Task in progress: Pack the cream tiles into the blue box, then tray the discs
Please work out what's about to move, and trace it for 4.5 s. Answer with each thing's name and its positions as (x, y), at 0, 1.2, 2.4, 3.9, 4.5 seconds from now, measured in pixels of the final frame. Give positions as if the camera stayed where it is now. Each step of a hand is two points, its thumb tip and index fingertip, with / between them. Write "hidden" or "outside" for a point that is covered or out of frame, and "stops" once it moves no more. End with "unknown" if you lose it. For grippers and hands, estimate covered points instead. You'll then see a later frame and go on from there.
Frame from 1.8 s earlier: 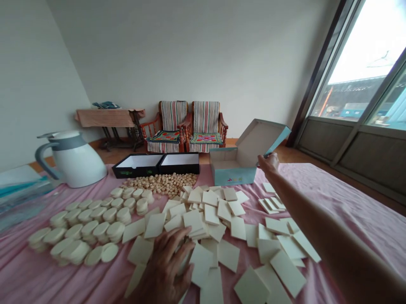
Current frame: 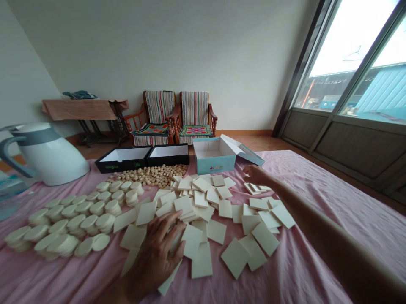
handful of cream tiles: (256, 187) (258, 183) (151, 190) hidden hidden
handful of cream tiles: (252, 214) (252, 214) hidden (246, 216) (229, 185)
left hand: (180, 240)/(187, 227) (180, 242)/(187, 229) (171, 235)/(178, 227) stops
right hand: (242, 180)/(241, 174) (258, 184)/(256, 183) (157, 194)/(146, 193) (255, 234)/(240, 211) (226, 197)/(221, 190)

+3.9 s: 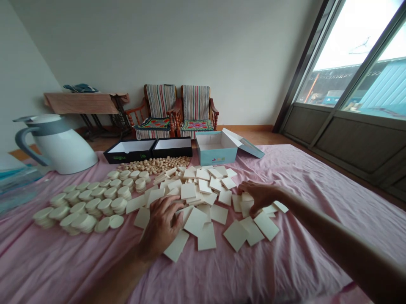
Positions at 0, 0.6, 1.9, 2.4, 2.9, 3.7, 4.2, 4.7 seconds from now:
handful of cream tiles: (246, 203) (230, 175) (222, 183) (223, 183) (191, 177) hidden hidden hidden
left hand: (181, 213)/(185, 208) (180, 213)/(185, 209) (181, 212)/(178, 194) (181, 212)/(178, 194) (180, 211)/(177, 189) (181, 211)/(179, 190) (181, 210)/(179, 191) (180, 210)/(170, 185)
right hand: (254, 216)/(241, 198) (228, 184)/(224, 178) (214, 175)/(218, 175) (214, 173)/(216, 174) (183, 169)/(183, 167) (217, 196)/(211, 182) (213, 193)/(210, 184) (182, 177)/(183, 167)

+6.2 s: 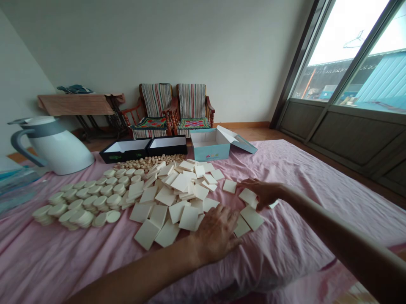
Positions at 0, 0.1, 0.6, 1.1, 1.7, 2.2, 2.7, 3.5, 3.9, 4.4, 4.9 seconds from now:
cream square tile: (274, 204) (274, 204) (274, 204) (274, 204) (274, 204) (274, 204) (274, 204) (229, 178) (218, 172) hidden hidden
cream square tile: (230, 187) (230, 187) (230, 187) (230, 187) (230, 187) (230, 187) (230, 187) (230, 187) (220, 176) hidden hidden
handful of cream tiles: (227, 225) (229, 224) (231, 214) (177, 173) hidden hidden hidden hidden hidden hidden hidden
handful of cream tiles: (249, 198) (248, 198) (249, 190) (248, 190) (190, 172) hidden hidden hidden hidden hidden hidden
left hand: (245, 244)/(241, 217) (248, 239)/(239, 219) (238, 223)/(236, 198) (188, 180)/(185, 164) (207, 223)/(212, 217) (205, 220)/(208, 217) stops
right hand: (259, 212)/(236, 190) (257, 211)/(239, 193) (253, 199)/(247, 189) (251, 200)/(245, 186) (192, 161)/(195, 151) (280, 161)/(275, 170) (272, 168)/(274, 175) (228, 185)/(228, 177) (215, 180)/(218, 172) (248, 148)/(243, 154) unknown

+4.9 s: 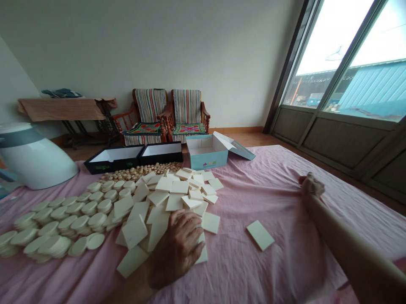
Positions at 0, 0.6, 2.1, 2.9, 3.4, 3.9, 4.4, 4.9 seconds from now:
cream square tile: (260, 235) (260, 235) (260, 235) (260, 235) (235, 185) (223, 175) (221, 173) (235, 174)
cream square tile: hidden hidden (225, 174) (210, 176) stops

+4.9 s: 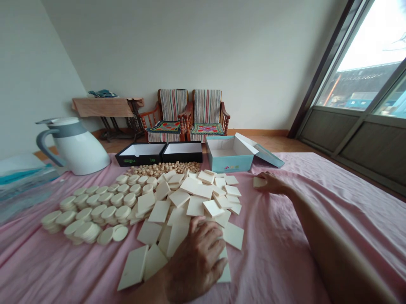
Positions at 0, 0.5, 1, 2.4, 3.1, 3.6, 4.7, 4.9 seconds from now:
cream square tile: (259, 182) (246, 186) (246, 190) hidden hidden hidden hidden hidden
cream square tile: (231, 180) (231, 180) (228, 179) (246, 182) (244, 188) (244, 188) hidden hidden
left hand: (229, 258)/(230, 251) (228, 257)/(229, 252) (228, 259)/(230, 252) (229, 257)/(231, 250) (228, 254)/(232, 249) (229, 250)/(234, 246) stops
right hand: (256, 189)/(255, 179) (246, 194)/(241, 180) (226, 183)/(228, 177) (247, 191)/(242, 177) (250, 187)/(244, 178) (249, 186)/(243, 171) (256, 184)/(249, 170) (258, 188)/(250, 174)

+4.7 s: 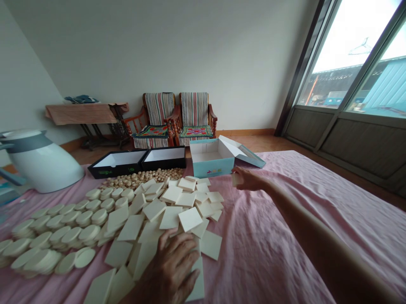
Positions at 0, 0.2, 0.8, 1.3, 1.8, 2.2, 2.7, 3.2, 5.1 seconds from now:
small stack of cream tiles: (237, 180) (238, 184) (238, 184) (240, 185) (239, 186) (239, 186) (224, 182) hidden (233, 183)
right hand: (237, 188)/(230, 173) (240, 192)/(232, 177) (240, 192)/(232, 177) (241, 193)/(232, 176) (239, 195)/(233, 177) (238, 194)/(233, 179) (228, 191)/(220, 176) (215, 192)/(216, 188) (235, 192)/(229, 180)

